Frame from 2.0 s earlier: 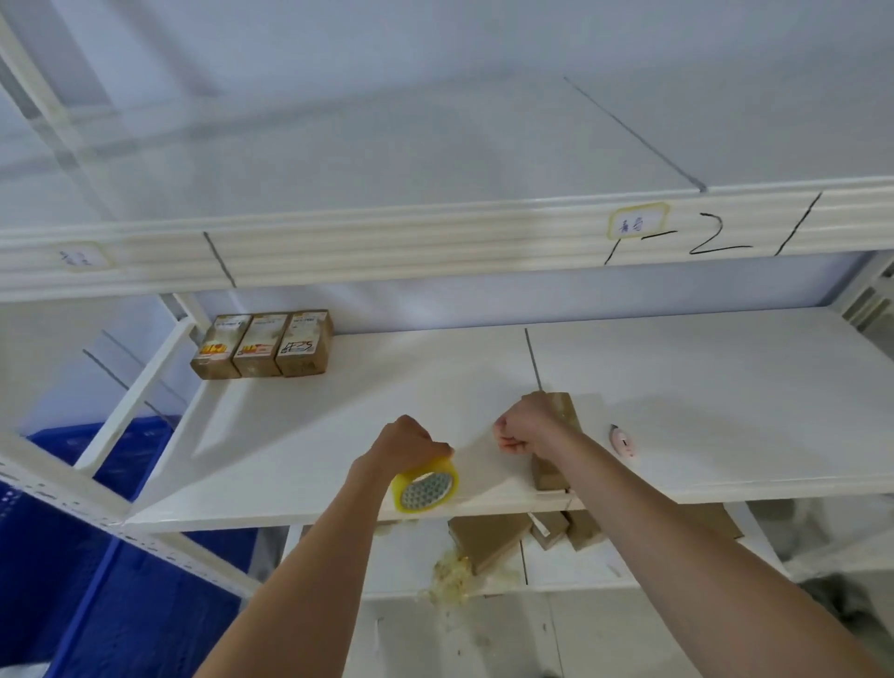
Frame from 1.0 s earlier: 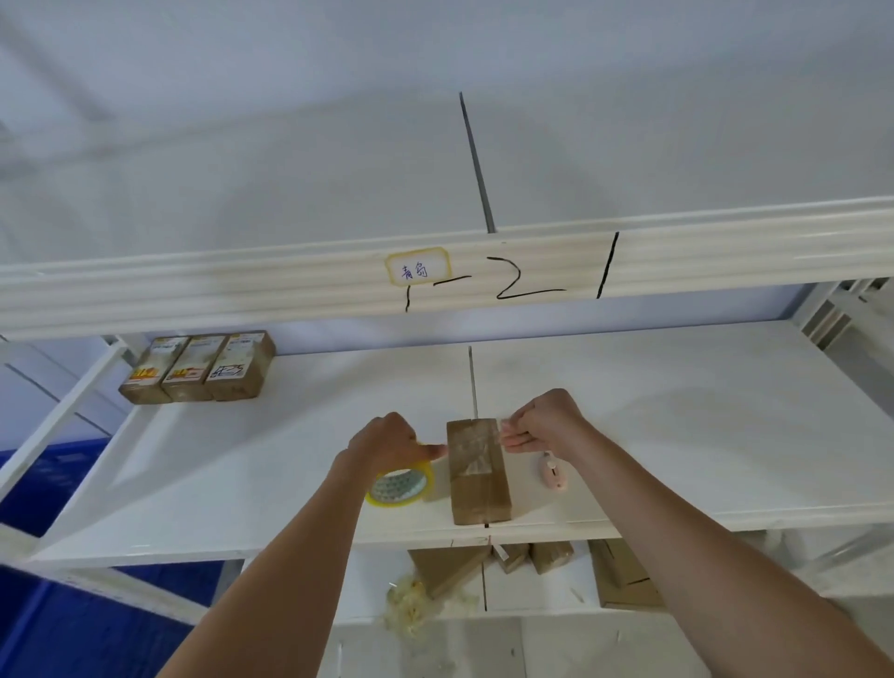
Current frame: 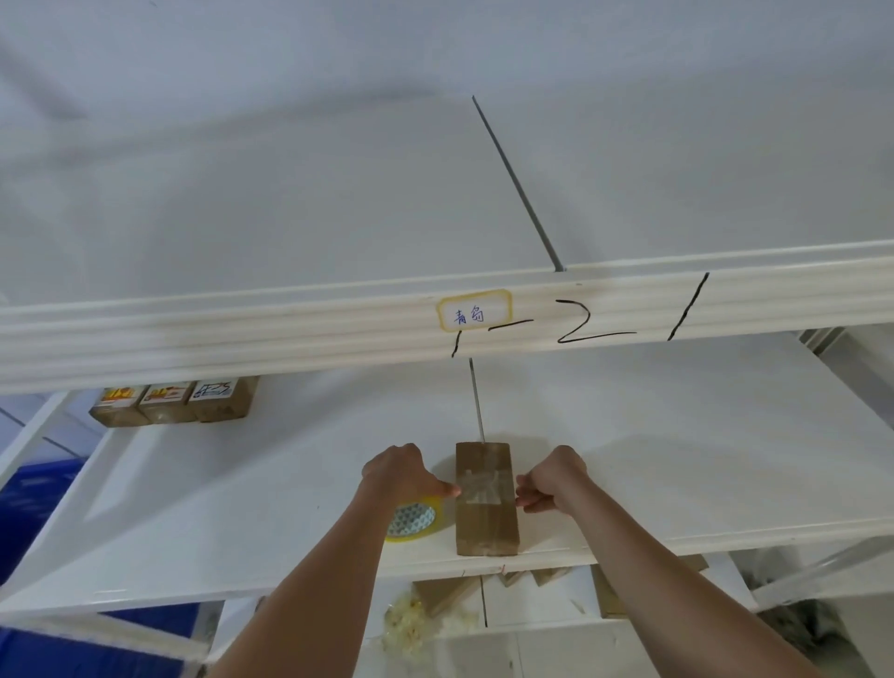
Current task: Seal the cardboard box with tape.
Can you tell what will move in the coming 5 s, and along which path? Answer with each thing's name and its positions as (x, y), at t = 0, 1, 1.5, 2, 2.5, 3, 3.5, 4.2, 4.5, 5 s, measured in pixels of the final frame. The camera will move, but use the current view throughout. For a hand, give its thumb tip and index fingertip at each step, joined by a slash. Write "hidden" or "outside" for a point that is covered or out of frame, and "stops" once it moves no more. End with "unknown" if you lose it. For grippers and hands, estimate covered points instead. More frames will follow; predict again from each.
yellow roll of clear packing tape: (413, 517) (416, 516) (410, 511) (415, 516) (394, 495) (404, 492) (416, 490) (425, 478) (421, 484) (406, 483)
small brown cardboard box with label: (486, 498) (486, 498) (486, 498) (481, 499) (485, 479) (478, 462) (475, 458) (482, 468) (478, 479) (483, 468)
left hand: (462, 488)/(415, 475) (464, 484)/(418, 472) (451, 477)/(417, 473) (431, 485)/(408, 492) (427, 471)/(391, 478) (439, 448)/(406, 462) (449, 442)/(418, 457) (444, 450)/(430, 463) (449, 456)/(434, 464) (438, 457)/(405, 466)
right hand: (529, 484)/(528, 489) (519, 476)/(523, 478) (461, 479)/(483, 472) (466, 487)/(487, 461) (462, 457)/(489, 450) (473, 444)/(483, 460) (483, 438)/(468, 452) (455, 448)/(468, 455) (449, 476)/(463, 474) (457, 465)/(471, 456)

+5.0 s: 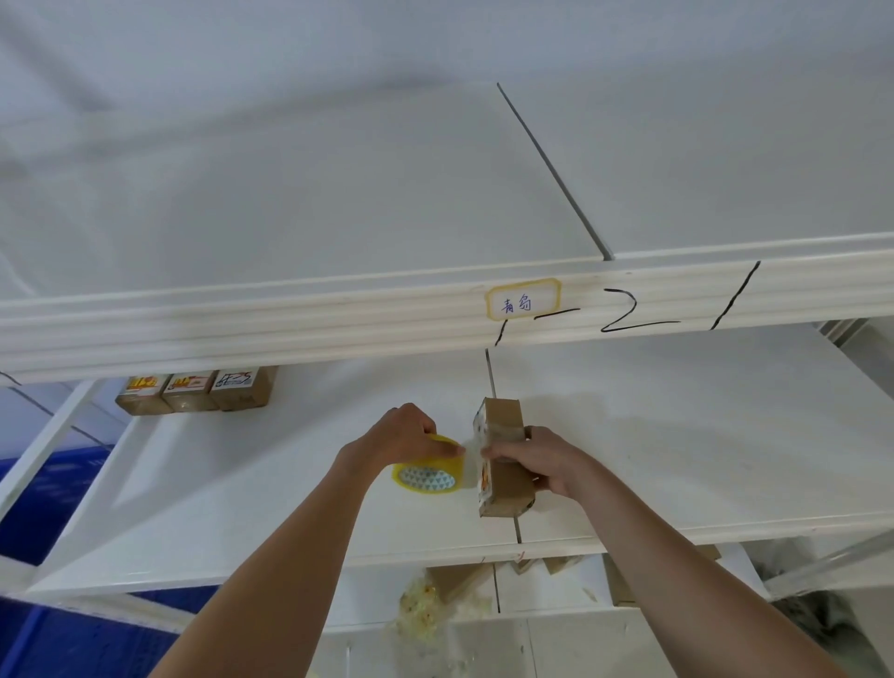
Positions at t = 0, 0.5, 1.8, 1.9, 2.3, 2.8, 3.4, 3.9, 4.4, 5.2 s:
small brown cardboard box with label: (504, 457) (506, 449) (484, 448) (493, 448) (502, 448) (504, 451) (501, 443) (495, 435) (487, 441) (504, 434)
left hand: (459, 446)/(426, 455) (454, 443)/(418, 449) (457, 444)/(433, 453) (449, 447)/(435, 458) (454, 455)/(425, 473) (445, 457)/(407, 469) (446, 448)/(410, 467) (458, 435)/(422, 454) (453, 438)/(435, 452) (448, 440)/(424, 453)
right hand: (479, 454)/(491, 446) (493, 444)/(495, 440) (470, 449)/(477, 439) (477, 449)/(482, 440) (493, 450)/(497, 439) (497, 458)/(500, 443) (496, 448)/(493, 433) (491, 429)/(481, 422) (475, 422)/(479, 432) (482, 445)/(495, 431)

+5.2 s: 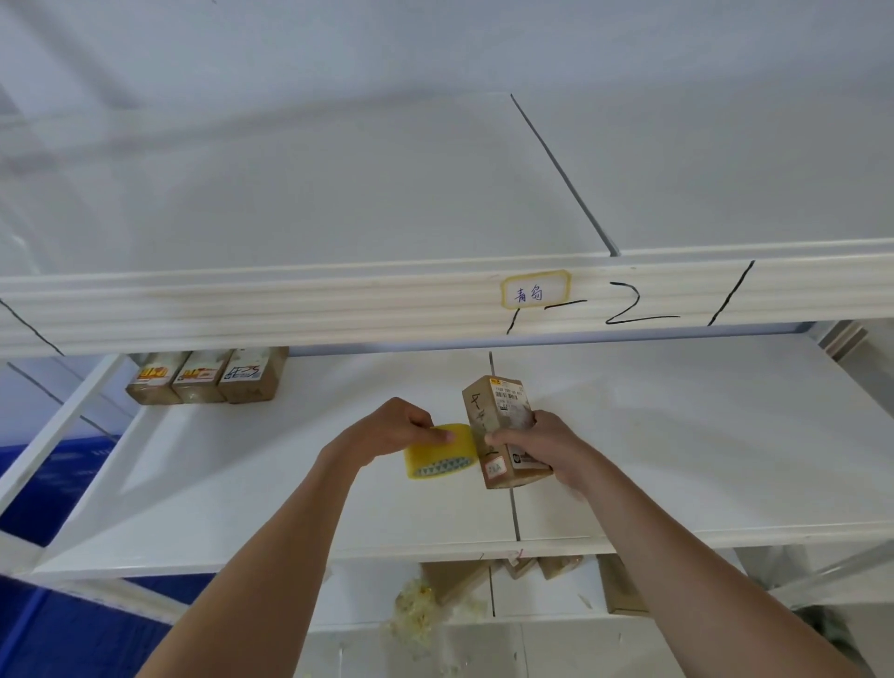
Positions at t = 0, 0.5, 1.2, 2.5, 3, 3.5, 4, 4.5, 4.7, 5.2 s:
yellow roll of clear packing tape: (440, 453) (424, 462) (433, 457) (426, 462) (422, 460) (430, 445) (428, 444) (426, 454) stops
small brown cardboard box with label: (507, 432) (504, 426) (492, 423) (496, 434) (494, 426) (494, 417) (492, 425) (490, 436) stops
left hand: (452, 436)/(428, 448) (454, 429)/(422, 442) (469, 425)/(435, 437) (454, 437)/(415, 449) (449, 434)/(421, 446) (458, 419)/(429, 433) (461, 428)/(438, 430) (452, 429)/(439, 435) stops
right hand: (485, 442)/(497, 429) (491, 433)/(494, 428) (485, 420)/(474, 420) (491, 437)/(489, 431) (499, 425)/(491, 424) (502, 407)/(485, 409) (454, 428)/(496, 408) (451, 433)/(499, 408) (457, 436)/(496, 409) (468, 430)/(505, 408)

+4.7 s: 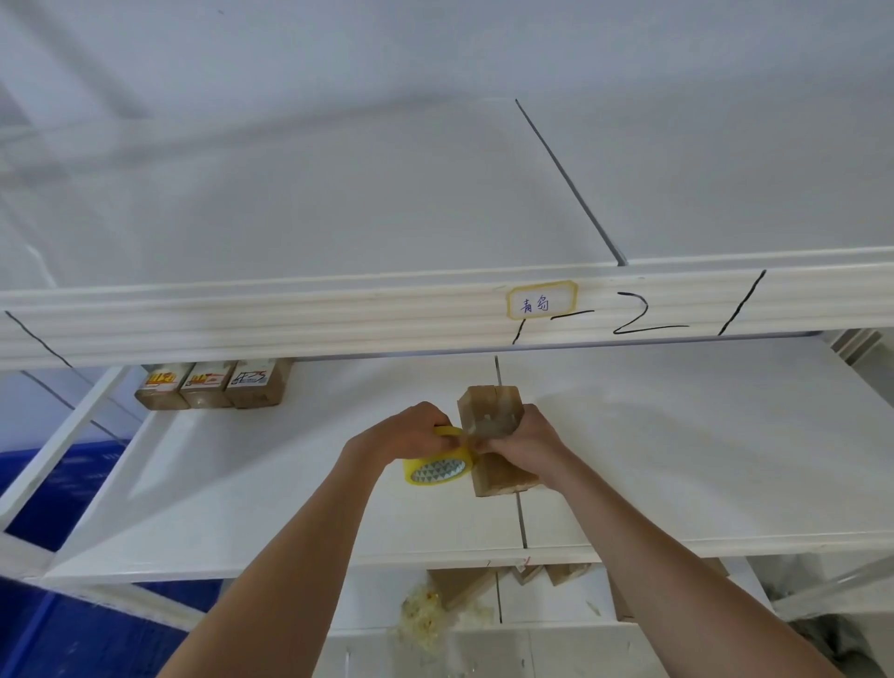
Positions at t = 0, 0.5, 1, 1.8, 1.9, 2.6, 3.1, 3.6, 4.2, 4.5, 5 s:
left hand: (460, 437)/(448, 443) (460, 439)/(444, 440) (458, 438)/(424, 452) (474, 423)/(431, 435) (475, 426)/(440, 434) (462, 436)/(424, 442) (453, 442)/(422, 457) (463, 442)/(420, 456) (467, 429)/(445, 442) (462, 442)/(442, 451) (444, 436)/(419, 454)
right hand: (463, 442)/(502, 414) (474, 436)/(511, 413) (494, 432)/(513, 415) (487, 415)/(474, 425) (471, 422)/(471, 425) (485, 441)/(485, 429) (498, 441)/(495, 431) (499, 440)/(490, 430) (502, 418)/(497, 401) (458, 459)/(499, 413) (464, 442)/(498, 407)

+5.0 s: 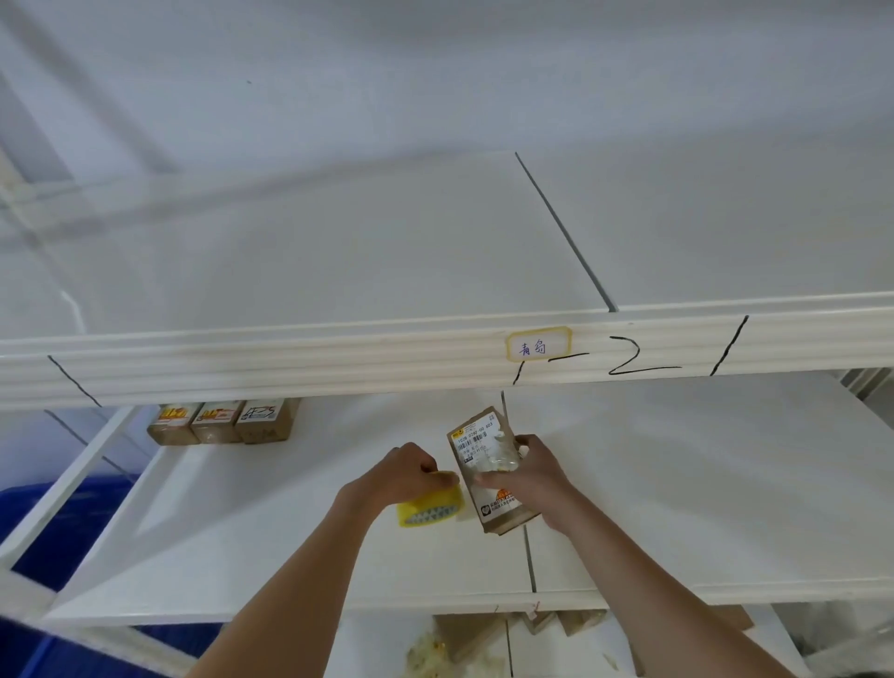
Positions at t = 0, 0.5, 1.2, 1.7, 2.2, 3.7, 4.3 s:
yellow roll of clear packing tape: (429, 503) (443, 507) (442, 502) (446, 499) (433, 501) (460, 482) (439, 507)
small brown cardboard box with label: (493, 471) (502, 470) (504, 472) (508, 476) (507, 473) (514, 455) (509, 474)
left hand: (450, 473)/(425, 491) (468, 468)/(443, 491) (479, 465)/(457, 479) (465, 474)/(445, 484) (462, 472)/(434, 497) (481, 451)/(458, 473) (466, 483)/(428, 497)
right hand: (470, 479)/(504, 443) (485, 480)/(497, 457) (473, 474)/(491, 460) (480, 472)/(504, 459) (489, 466)/(501, 459) (495, 459)/(498, 446) (502, 474)/(500, 467)

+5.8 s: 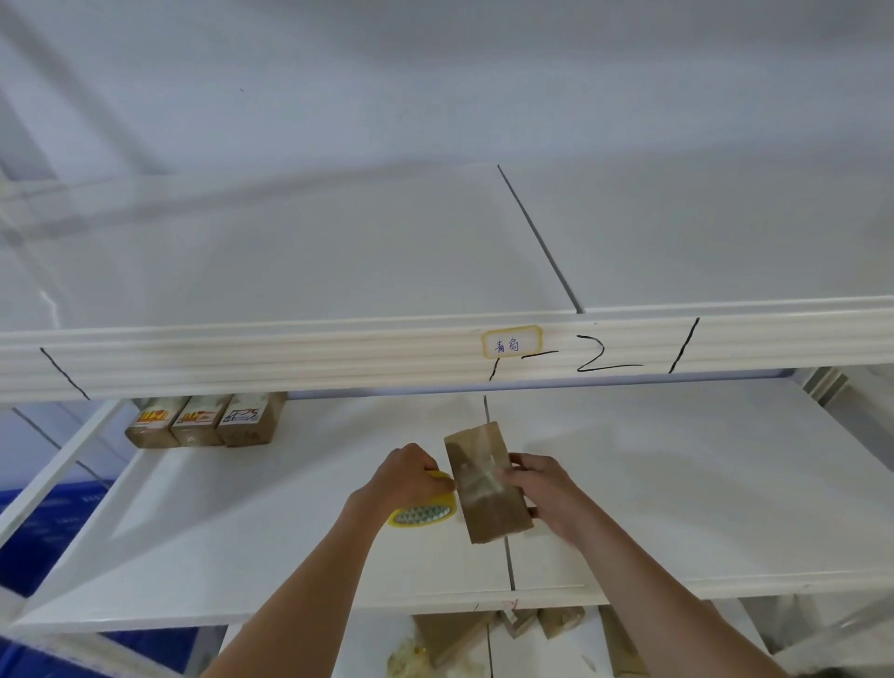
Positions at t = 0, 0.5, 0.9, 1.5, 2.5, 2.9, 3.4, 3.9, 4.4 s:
yellow roll of clear packing tape: (423, 506) (430, 505) (428, 503) (418, 501) (426, 522) (413, 506) (431, 508) (410, 521) (413, 521)
small brown cardboard box with label: (489, 482) (489, 490) (484, 490) (481, 498) (491, 496) (480, 480) (500, 485) (504, 499) (506, 511)
left hand: (450, 477)/(435, 482) (454, 467)/(445, 480) (450, 476)/(437, 476) (449, 470)/(428, 477) (452, 491)/(430, 501) (449, 472)/(428, 482) (448, 484)/(434, 490) (447, 501)/(413, 504) (451, 501)/(426, 504)
right hand: (496, 473)/(495, 460) (456, 487)/(498, 464) (449, 478)/(500, 454) (467, 498)/(487, 495) (480, 498)/(488, 482) (455, 474)/(464, 465) (469, 482)/(505, 451) (470, 497)/(516, 468) (474, 505)/(539, 471)

